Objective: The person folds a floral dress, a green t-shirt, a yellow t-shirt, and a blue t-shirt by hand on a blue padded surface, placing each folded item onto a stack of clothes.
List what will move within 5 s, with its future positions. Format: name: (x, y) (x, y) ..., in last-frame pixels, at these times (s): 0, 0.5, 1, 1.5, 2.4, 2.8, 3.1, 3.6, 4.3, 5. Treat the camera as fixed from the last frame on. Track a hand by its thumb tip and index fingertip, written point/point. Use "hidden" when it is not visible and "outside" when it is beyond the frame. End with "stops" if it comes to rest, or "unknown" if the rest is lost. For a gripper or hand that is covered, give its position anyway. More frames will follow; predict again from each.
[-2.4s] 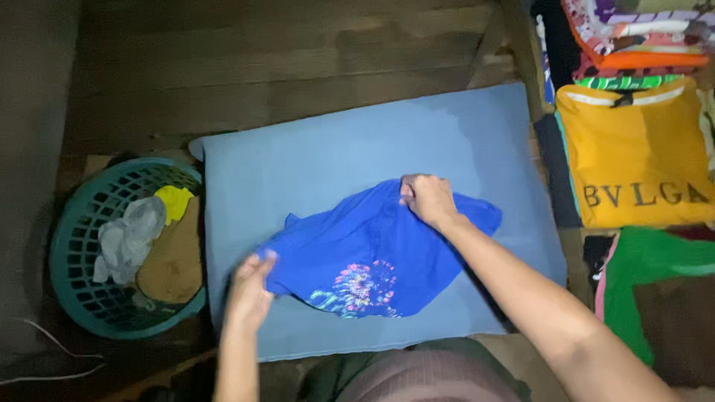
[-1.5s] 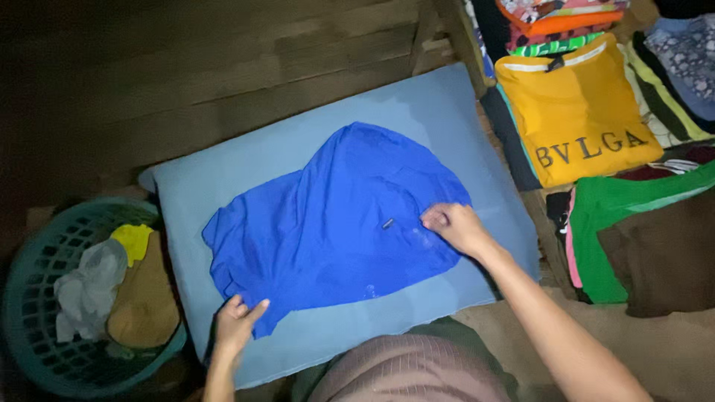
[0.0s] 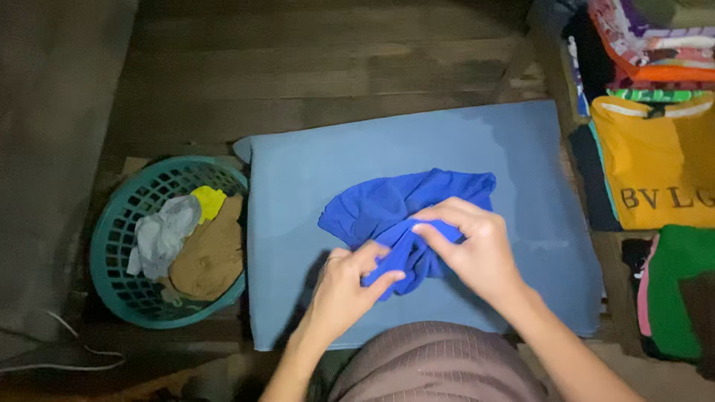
blue t-shirt with colorful print: (404, 223) (399, 233) (384, 166) (385, 89) (400, 218) (403, 213) (397, 210) (401, 205) (393, 216) (379, 119)
left hand: (396, 278)/(381, 265) (314, 245)/(298, 240) (157, 139)/(136, 129) (127, 63)/(125, 68) (272, 205)/(281, 202) (285, 267)/(277, 265) (266, 254)/(263, 254) (271, 270)/(259, 262) (260, 286)/(254, 279) (179, 119)/(199, 117)
right hand: (419, 231)/(420, 219) (470, 219)/(464, 205) outside (705, 84)/outside (539, 207)/(540, 195) (523, 266)/(553, 252) (528, 269)/(544, 264) (531, 262)/(553, 253) (528, 280)/(559, 270) (568, 132)/(600, 140)

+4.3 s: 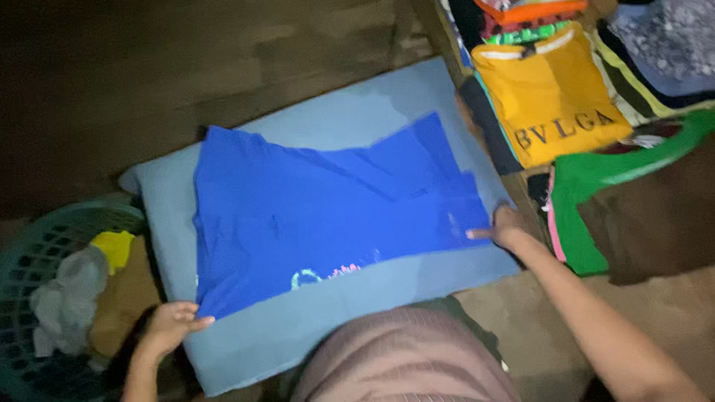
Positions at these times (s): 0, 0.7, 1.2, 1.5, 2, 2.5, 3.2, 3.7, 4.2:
blue t-shirt with colorful print: (333, 210) (284, 119) (345, 220) (332, 225) (351, 221) (343, 217) (347, 226) (355, 222) (347, 216)
left hand: (211, 322)/(203, 315) (31, 174)/(59, 164) (205, 324)/(228, 297) (210, 319)/(210, 299) (228, 268)/(254, 263) (218, 263)/(252, 269) (261, 270)/(271, 252) (237, 250)/(225, 239) (220, 284)/(236, 268)
right hand: (471, 238)/(495, 221) (472, 93)/(501, 94) (478, 223)/(497, 211) (470, 226)/(490, 202) (293, 252)/(294, 221) (293, 268)/(286, 264) (296, 255)/(291, 239) (302, 254)/(297, 240) (319, 267)/(304, 245)

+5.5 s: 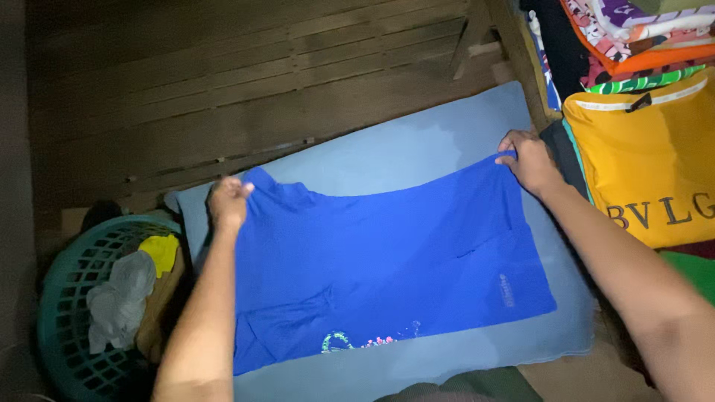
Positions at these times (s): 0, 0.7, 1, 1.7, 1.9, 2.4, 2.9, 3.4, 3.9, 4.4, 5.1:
blue t-shirt with colorful print: (380, 268) (384, 290) (374, 288) (349, 297) (318, 305) (328, 292) (259, 314) (285, 308) (500, 291) outside outside
left hand: (253, 189)/(241, 186) (226, 315)/(244, 282) (241, 298)/(249, 274) (285, 297)/(299, 262) (331, 298)/(322, 266) (317, 296)/(312, 269) (216, 312)/(220, 280) (257, 281)/(294, 305) (444, 268)/(460, 263) (666, 201)/(654, 170) (441, 305)/(427, 270)
right hand: (499, 161)/(505, 150) (535, 256)/(535, 246) (514, 250)/(538, 239) (443, 276)/(454, 230) (358, 312)/(369, 252) (406, 277)/(417, 256) (292, 296)/(307, 270) (305, 297)/(308, 269) (544, 294)/(520, 262) outside (534, 253)/(536, 195)

